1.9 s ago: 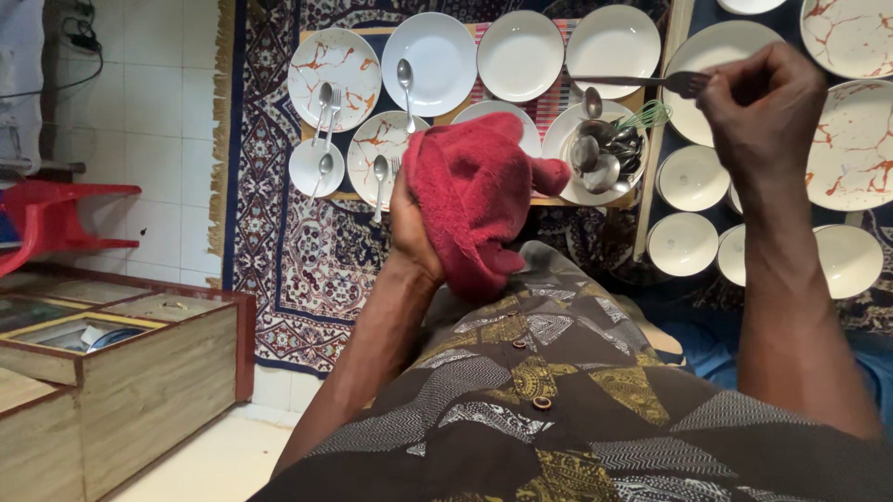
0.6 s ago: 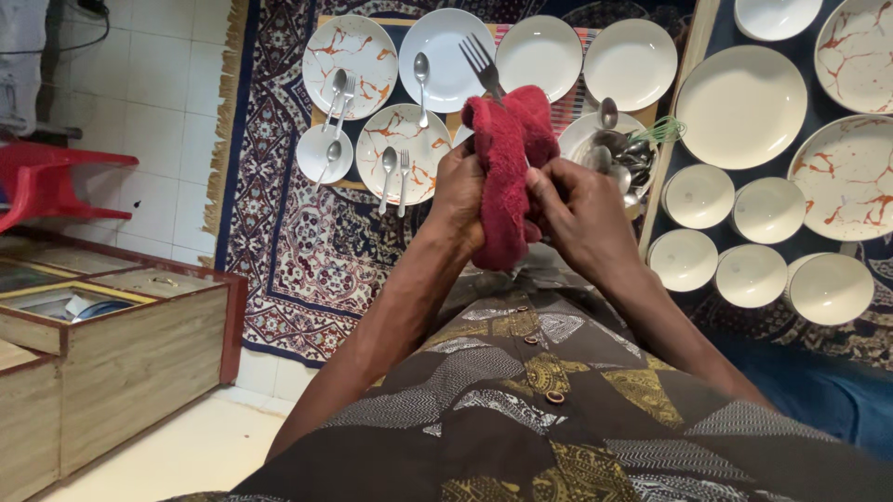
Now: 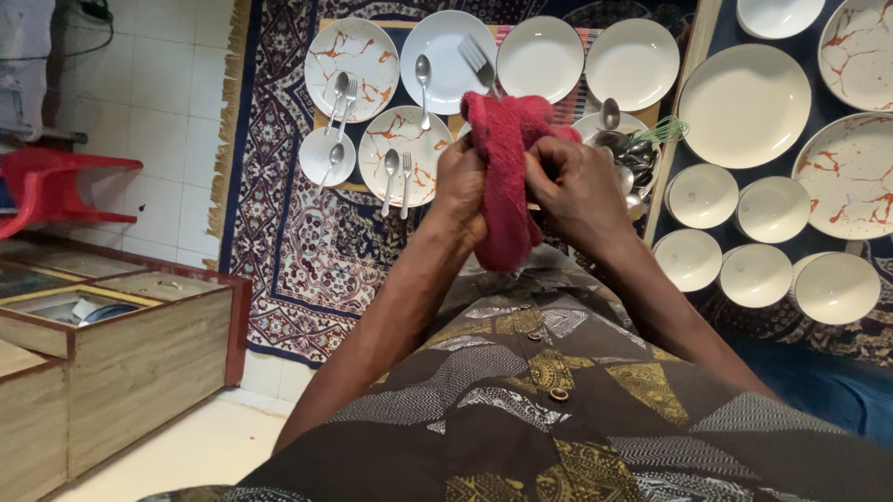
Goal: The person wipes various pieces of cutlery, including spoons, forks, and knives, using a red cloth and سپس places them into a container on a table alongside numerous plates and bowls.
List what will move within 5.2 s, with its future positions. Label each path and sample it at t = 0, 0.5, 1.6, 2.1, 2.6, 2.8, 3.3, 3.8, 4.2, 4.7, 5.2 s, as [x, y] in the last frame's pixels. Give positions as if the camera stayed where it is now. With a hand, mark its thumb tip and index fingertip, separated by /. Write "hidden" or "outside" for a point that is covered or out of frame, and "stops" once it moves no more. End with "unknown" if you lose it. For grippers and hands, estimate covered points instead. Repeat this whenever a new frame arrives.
red cloth: [508, 174] [478, 152] [474, 148] [500, 158] [507, 161] [505, 165] [534, 166] [493, 150] [509, 190] [529, 228] [524, 234]
steel fork: [502, 114] [504, 142] [496, 156] [511, 161] [511, 149] [520, 163] [531, 137] [566, 155] [600, 136] [590, 189] [593, 187]
left hand: [496, 128]/[505, 127] [468, 113]/[474, 107] [469, 117]/[472, 109] [489, 136]/[493, 132] [502, 138]/[509, 135] [503, 132]/[506, 124] [530, 139]/[527, 134] [490, 132]/[484, 122] [507, 167]/[511, 150] [537, 207]/[551, 206] [526, 202]/[528, 219]
right hand: [519, 158]/[527, 190] [545, 185]/[555, 213] [516, 189]/[501, 200] [524, 205]/[511, 210] [526, 206]/[516, 216] [538, 219]/[526, 226] [545, 195]/[539, 219] [602, 179]/[586, 184] [641, 114]/[624, 138] [624, 170]/[606, 190] [623, 167]/[588, 186]

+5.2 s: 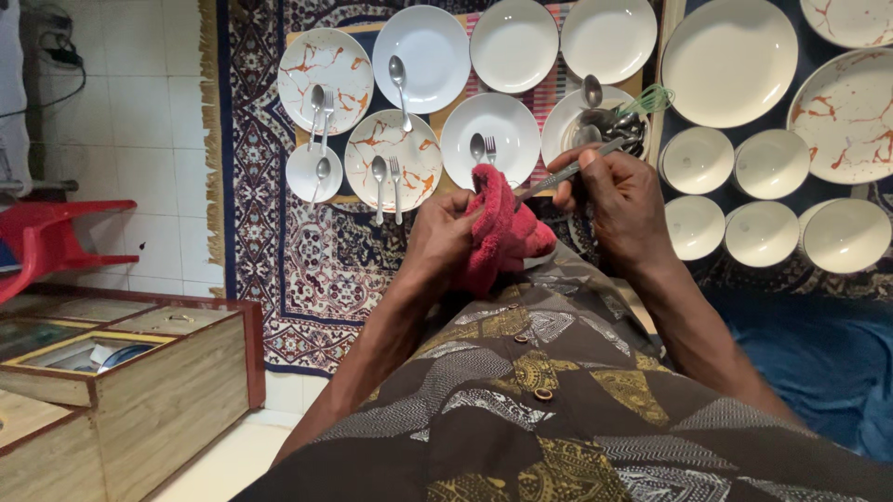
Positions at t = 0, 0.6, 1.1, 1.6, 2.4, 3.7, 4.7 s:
red cloth: [500, 231] [509, 222] [494, 199] [494, 191] [454, 146] [427, 173] [259, 169]
steel fork: [561, 176] [565, 141] [569, 134] [481, 134] [495, 188] [442, 191] [231, 126]
left hand: [496, 199]/[503, 214] [504, 209]/[516, 208] [483, 182]/[502, 175] [496, 170]/[503, 156] [425, 121]/[435, 106] [415, 155]/[415, 148] [270, 209]/[242, 114]
right hand: [587, 152]/[556, 175] [539, 157]/[528, 162] [547, 168]/[541, 148] [517, 180]/[515, 143] [525, 217]/[529, 186] [474, 209]/[462, 202] [263, 138]/[257, 147]

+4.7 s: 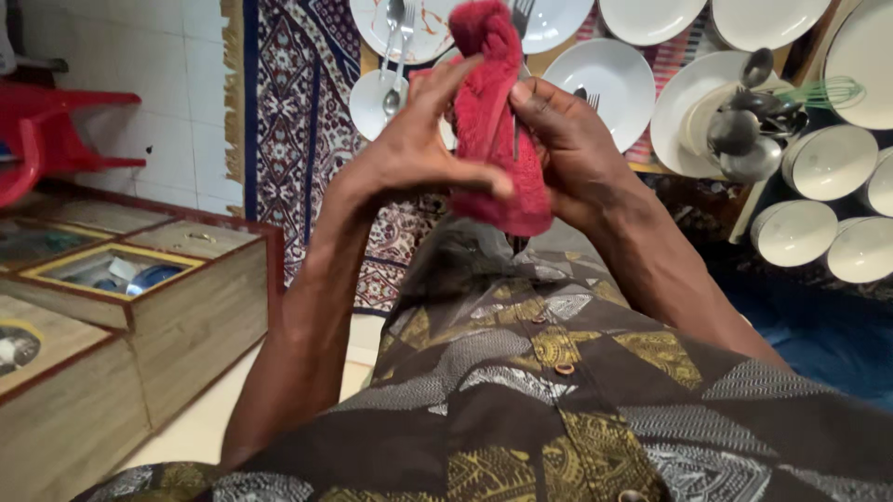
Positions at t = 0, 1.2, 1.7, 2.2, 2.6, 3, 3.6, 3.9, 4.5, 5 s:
red cloth: [494, 125] [465, 106] [457, 107] [459, 107] [456, 107] [454, 110] [462, 130] [475, 172] [619, 207] [773, 244]
steel fork: [519, 77] [501, 24] [492, 30] [491, 26] [481, 27] [485, 25] [492, 16] stops
left hand: [504, 176]/[464, 49] [456, 85]/[472, 75] [444, 97]/[453, 89] [447, 93]/[459, 89] [445, 94]/[459, 88] [441, 99]/[452, 93] [452, 113]/[467, 102] [473, 156]/[475, 129] [612, 249]/[592, 211] [825, 220]/[779, 187]
right hand: [523, 91]/[502, 100] [494, 32]/[500, 31] [485, 31]/[491, 28] [483, 23]/[492, 25] [474, 28]/[483, 26] [476, 26]/[487, 26] [487, 84]/[491, 88] [530, 116]/[506, 133] [673, 196]/[673, 190] [863, 182]/[839, 172]

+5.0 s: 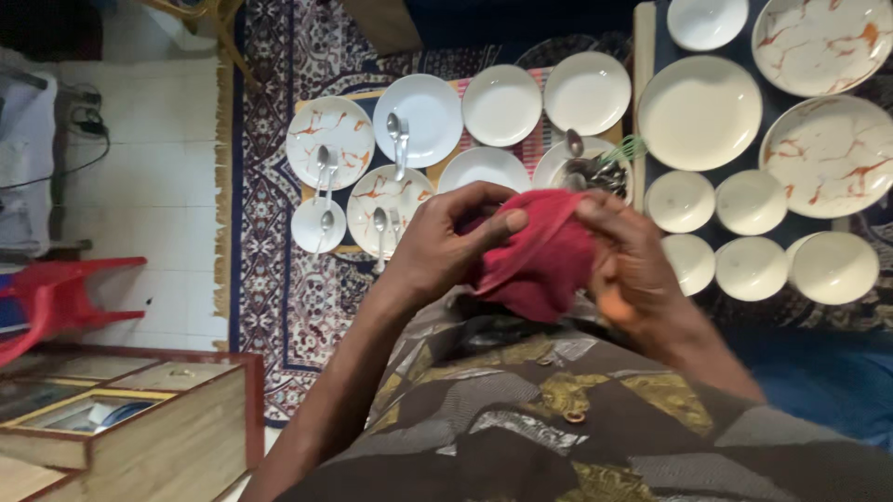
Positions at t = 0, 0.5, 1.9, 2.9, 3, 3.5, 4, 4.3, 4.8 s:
red cloth: [536, 254] [497, 212] [454, 262] [481, 202] [484, 219] [488, 181] [451, 187] [442, 184] [433, 172]
large steel spoon: [576, 155] [576, 155] [588, 133] [526, 133] [495, 149] [466, 145] [464, 139] [460, 135] [425, 174]
left hand: [526, 224]/[522, 210] [416, 153]/[460, 151] [439, 290]/[446, 276] [522, 222]/[520, 194] [537, 212]/[536, 181] [451, 158]/[470, 150] [419, 160]/[443, 146] [407, 158]/[430, 145] [419, 148]/[412, 133]
right hand: [587, 195]/[576, 192] [590, 174]/[533, 184] [583, 125]/[579, 117] [522, 139]/[513, 111] [497, 152]/[485, 113] [520, 200]/[524, 202] [500, 170]/[497, 178] [474, 174]/[478, 179] [459, 219]/[459, 227]

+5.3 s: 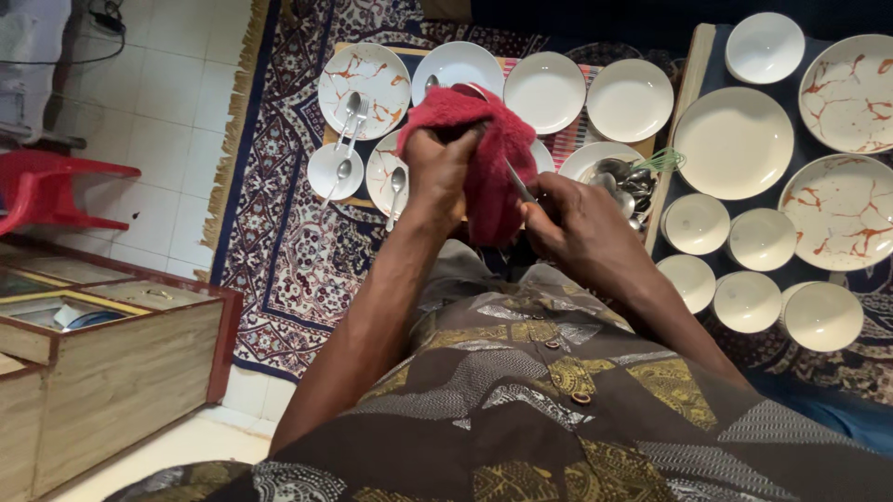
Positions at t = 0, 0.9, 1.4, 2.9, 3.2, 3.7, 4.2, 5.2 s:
red cloth: [483, 153] [509, 146] [489, 144] [520, 154] [489, 135] [523, 157] [530, 199] [578, 241]
large steel spoon: [500, 153] [524, 155] [533, 170] [536, 155] [540, 168] [526, 153] [537, 189] [612, 206]
left hand: [483, 121]/[471, 104] [496, 128]/[489, 114] [494, 111]/[489, 97] [507, 113]/[503, 99] [470, 99]/[471, 87] [496, 118]/[501, 112] [534, 186]/[542, 179] [582, 242]/[591, 237]
right hand: [523, 204]/[531, 209] [545, 216]/[535, 210] [561, 222]/[551, 205] [553, 221]/[548, 234] [560, 233]/[550, 243] [539, 220]/[532, 238] [558, 226]/[559, 251] [637, 172]/[633, 184]

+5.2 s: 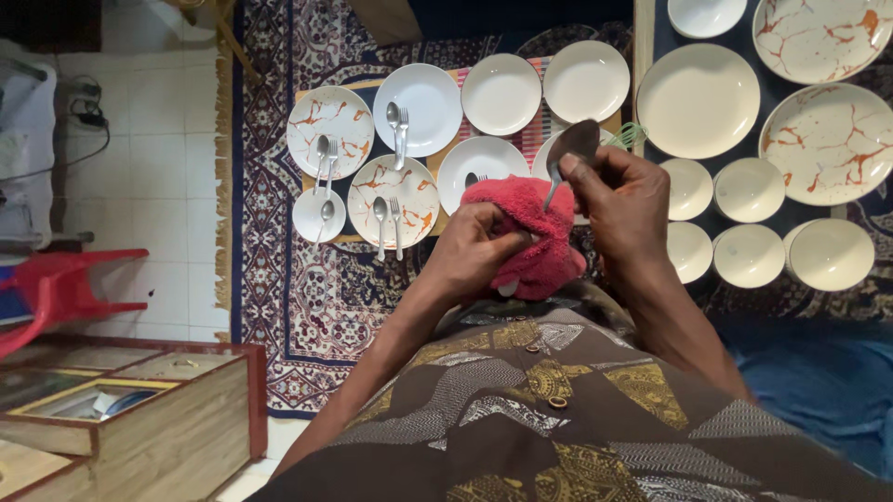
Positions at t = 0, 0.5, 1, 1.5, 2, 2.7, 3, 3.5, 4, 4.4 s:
red cloth: [527, 237] [486, 235] [443, 256] [462, 257] [500, 265] [501, 214] [504, 196] [492, 187] [522, 228] [509, 249]
large steel spoon: [550, 198] [508, 186] [468, 233] [491, 229] [592, 203] [512, 229] [539, 234] [548, 226] [540, 255] [503, 270]
left hand: [531, 238]/[540, 231] [482, 234]/[486, 236] [438, 267]/[417, 271] [455, 275]/[434, 285] [487, 276]/[487, 278] [491, 208]/[480, 195] [493, 180]/[482, 168] [486, 166]/[478, 153] [508, 224]/[499, 218] [494, 243]/[487, 234]
right hand: [566, 161]/[565, 172] [506, 192]/[504, 202] [457, 241]/[462, 252] [486, 236]/[485, 240] [596, 195]/[591, 201] [518, 258]/[522, 271] [551, 276]/[533, 271] [566, 261]/[551, 255] [539, 289]/[533, 302] [496, 307]/[505, 329]

